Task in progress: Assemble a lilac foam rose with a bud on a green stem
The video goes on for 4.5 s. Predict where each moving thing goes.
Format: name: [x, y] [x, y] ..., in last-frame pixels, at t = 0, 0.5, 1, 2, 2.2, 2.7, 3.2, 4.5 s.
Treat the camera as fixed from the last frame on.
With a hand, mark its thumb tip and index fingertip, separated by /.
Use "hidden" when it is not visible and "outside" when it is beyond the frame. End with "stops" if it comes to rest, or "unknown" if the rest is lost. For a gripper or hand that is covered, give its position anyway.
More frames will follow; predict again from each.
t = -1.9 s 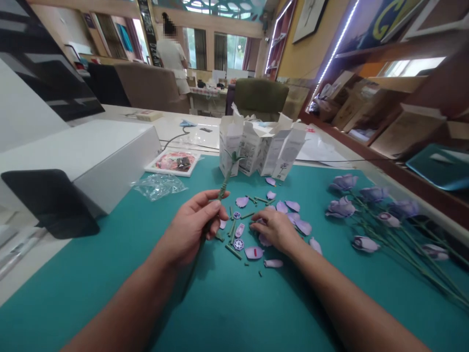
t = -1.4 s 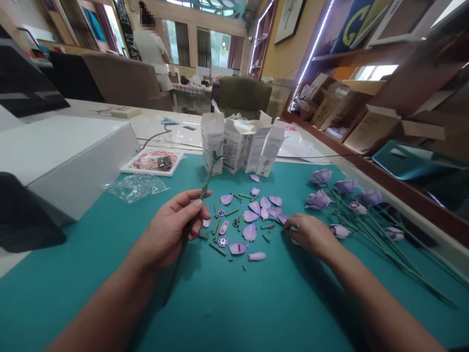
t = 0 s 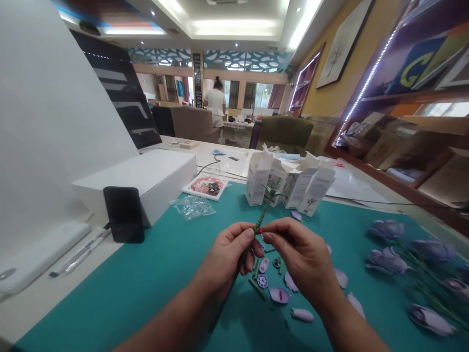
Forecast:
long green stem: [251, 242] [251, 246] [248, 250] stops
left hand: [258, 228]/[260, 233] [261, 230]/[259, 234] [255, 225]/[256, 241] [261, 229]/[259, 243] [250, 228]/[260, 239] stops
right hand: [265, 232]/[261, 235] [267, 231]/[264, 239] [264, 235]/[260, 245] [265, 234]/[261, 239] [302, 230]/[295, 231] [331, 278]/[323, 279] [322, 276]/[318, 283] [320, 275]/[315, 278]

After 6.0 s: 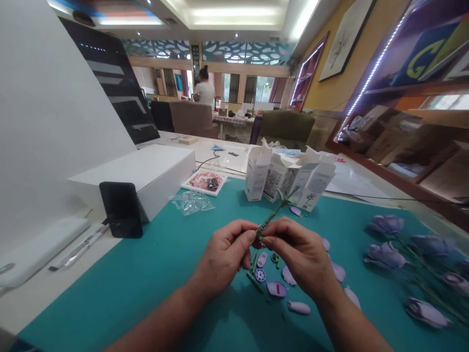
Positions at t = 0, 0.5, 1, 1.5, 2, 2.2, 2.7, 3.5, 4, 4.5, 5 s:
long green stem: [251, 243] [251, 240] [253, 238] [255, 238] [252, 237] [252, 236] [238, 225] [239, 222] [247, 233] [250, 232] [251, 236]
left hand: [259, 231]/[262, 233] [259, 235]/[259, 235] [255, 235]/[263, 240] [256, 236]/[264, 239] [264, 236]/[260, 241] [264, 237]/[259, 240] [248, 227]/[244, 229] [247, 225]/[243, 228] [255, 236]/[256, 234] stops
right hand: [262, 239]/[263, 242] [263, 236]/[265, 243] [265, 237]/[266, 244] [265, 236]/[268, 243] [259, 236]/[268, 243] [259, 237]/[267, 241] [292, 244]/[287, 246] [300, 243]/[303, 249] [320, 243]/[315, 242] [320, 277]/[313, 276] [309, 253]/[312, 252]

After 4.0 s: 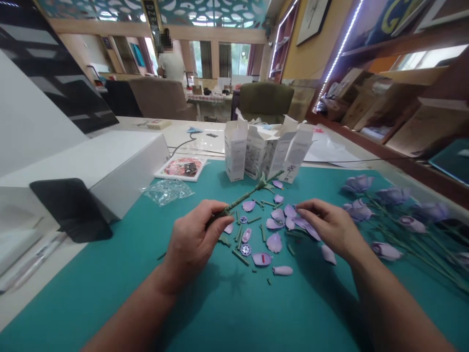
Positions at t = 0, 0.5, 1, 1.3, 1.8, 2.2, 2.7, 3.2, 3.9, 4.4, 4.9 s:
long green stem: [218, 214] [222, 212] [222, 216] [216, 218] [222, 219] [221, 221] [222, 223] [223, 216] [221, 218] [211, 208] [202, 221]
left hand: [227, 215]/[229, 213] [230, 217]/[230, 214] [229, 217]/[230, 216] [226, 217]/[228, 218] [230, 220]/[233, 220] [231, 221]/[233, 222] [232, 221]/[234, 223] [231, 217]/[231, 219] [233, 218]/[230, 221] [221, 208]/[217, 211] [210, 221]/[206, 224]
right hand: [297, 211]/[293, 211] [298, 242]/[292, 241] [285, 222]/[289, 221] [246, 208]/[249, 207] [238, 215]/[244, 215] [237, 217]/[243, 218] [234, 216]/[241, 220] [239, 208]/[245, 214] [239, 209]/[246, 215] [276, 209]/[272, 214] [272, 248]/[265, 253]

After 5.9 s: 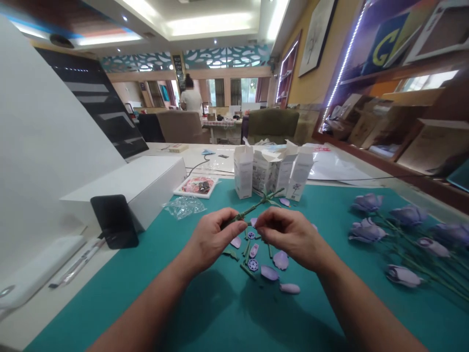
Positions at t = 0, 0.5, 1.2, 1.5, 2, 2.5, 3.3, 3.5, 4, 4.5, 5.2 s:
long green stem: [232, 221] [229, 224] [231, 224] [234, 224] [233, 225] [227, 221] [232, 228] [233, 229] [233, 226] [241, 235] [238, 237]
curled green plastic piece: hidden hidden hidden hidden hidden [287, 231] [276, 316] [276, 316] [276, 316] outside [256, 305]
small red pin: [256, 227] [247, 224] [250, 224] [251, 223] [250, 225] [243, 219] hidden hidden hidden hidden hidden
left hand: [246, 222]/[237, 234] [244, 224]/[240, 233] [243, 225]/[241, 233] [245, 224]/[242, 228] [245, 225]/[241, 231] [238, 220]/[236, 229] [244, 229]/[242, 234] [245, 229]/[242, 235] [247, 228]/[242, 233] [254, 238]/[248, 244] [252, 241]/[250, 248]
right hand: [258, 232]/[257, 233] [251, 225]/[250, 227] [248, 224]/[251, 226] [249, 222]/[254, 228] [259, 215]/[258, 223] [291, 234]/[288, 236] [257, 230]/[252, 233] [258, 233]/[254, 235] outside outside [252, 238]/[259, 257]

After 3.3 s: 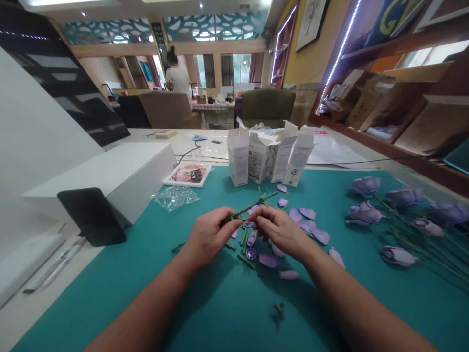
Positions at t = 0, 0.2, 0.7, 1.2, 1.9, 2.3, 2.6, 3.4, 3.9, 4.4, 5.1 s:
long green stem: [227, 220] [228, 220] [229, 218] [237, 228] [235, 230] [240, 231] [231, 221] [230, 222] [222, 215] stops
curled green plastic piece: [278, 313] [278, 313] [278, 313] outside [256, 298] [256, 298] [256, 298] [256, 291] [253, 208] [248, 211] [250, 213]
left hand: [241, 220]/[239, 226] [242, 220]/[239, 227] [244, 220]/[239, 225] [252, 231]/[246, 237] [250, 234]/[248, 241] [253, 234]/[249, 244] [243, 224]/[239, 235] [243, 224]/[240, 233] [236, 216]/[235, 222] [234, 218]/[235, 224] [234, 218]/[235, 229]
right hand: [255, 220]/[250, 224] [256, 224]/[251, 226] outside outside [250, 232]/[259, 250] [254, 233]/[263, 252] [266, 221]/[274, 243] [263, 302]/[261, 296] [251, 214]/[261, 218] [244, 219]/[258, 223] [247, 220]/[257, 222]

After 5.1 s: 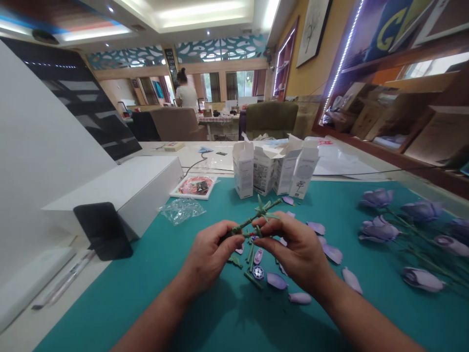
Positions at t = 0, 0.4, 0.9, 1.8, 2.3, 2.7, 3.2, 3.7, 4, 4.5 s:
long green stem: [229, 234] [228, 234] [229, 237] [227, 236] [243, 247] [227, 234] [205, 230] [202, 242] [199, 247] [203, 246]
narrow lilac bud petal: [300, 298] [300, 298] [300, 298] [300, 298] [300, 298] [300, 298] [298, 297] [300, 267] [304, 263] [339, 235]
curled green plastic piece: [257, 232] [257, 233] [252, 236] [255, 233] [265, 247] [249, 232] [224, 223] [223, 224] stops
left hand: [241, 235]/[242, 246] [241, 236]/[242, 247] [242, 239]/[244, 246] [243, 237]/[243, 242] [256, 246]/[252, 252] [240, 233]/[238, 229] [221, 227]/[218, 227] [219, 231]/[219, 227] [218, 235]/[218, 228] [264, 257]/[256, 255]
right hand: [254, 239]/[264, 241] [253, 240]/[263, 242] [249, 244]/[253, 238] [257, 242]/[255, 227] [267, 250]/[263, 240] [322, 230]/[318, 234] [303, 300]/[304, 298] [299, 276]/[294, 266] [303, 269]/[299, 261] [336, 238]/[329, 231]

